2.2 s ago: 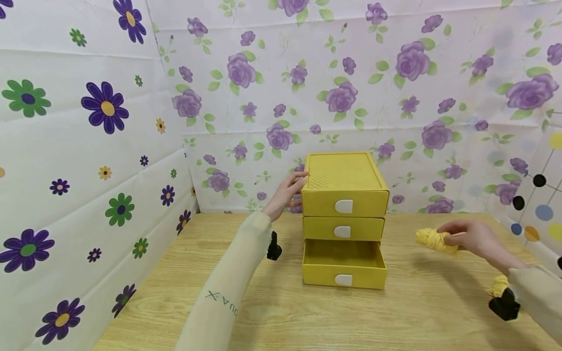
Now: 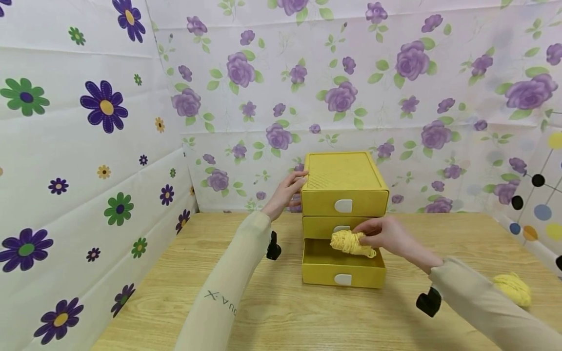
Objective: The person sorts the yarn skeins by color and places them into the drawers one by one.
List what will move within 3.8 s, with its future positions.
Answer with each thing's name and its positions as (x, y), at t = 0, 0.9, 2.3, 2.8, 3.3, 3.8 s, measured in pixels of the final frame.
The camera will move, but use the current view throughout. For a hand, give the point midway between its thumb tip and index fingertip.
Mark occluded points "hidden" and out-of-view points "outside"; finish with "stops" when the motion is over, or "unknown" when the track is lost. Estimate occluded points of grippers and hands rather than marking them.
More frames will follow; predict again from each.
elongated yellow yarn skein: (351, 244) (333, 243) (326, 263) stops
right hand: (351, 235) (332, 236) (354, 235) (378, 234) (407, 235) (438, 237)

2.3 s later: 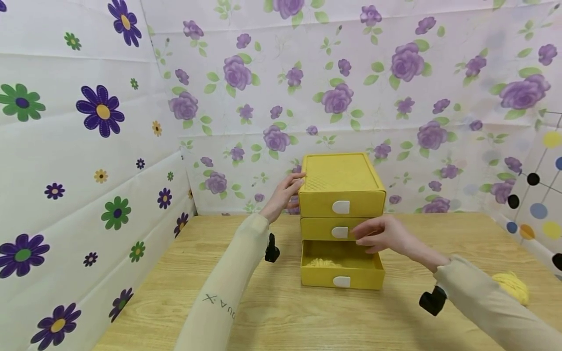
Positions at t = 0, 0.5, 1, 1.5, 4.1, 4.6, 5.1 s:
round yellow yarn skein: (510, 289) (510, 289) (510, 289) (510, 289) hidden hidden (479, 267)
right hand: (352, 236) (376, 234) (404, 235) (435, 237) unknown

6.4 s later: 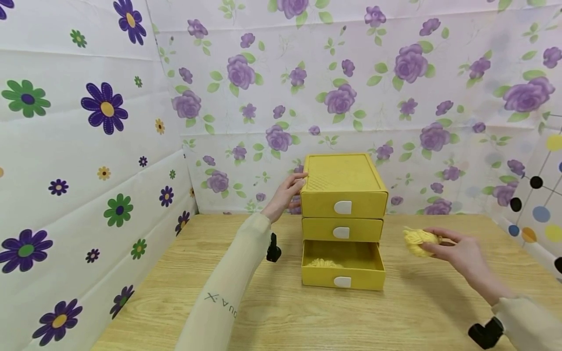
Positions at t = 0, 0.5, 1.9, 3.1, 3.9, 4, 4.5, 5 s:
round yellow yarn skein: (421, 242) (394, 240) (363, 254) (360, 254) (360, 254) (360, 254) (360, 254) hidden
yellow drawer with white handle: (342, 273) (342, 273) (342, 273) (342, 273) (343, 271) (342, 271) (341, 260) (340, 252)
right hand: (416, 235) (391, 233) (358, 243) (348, 274) (345, 274) (345, 273) (343, 262) (342, 253)

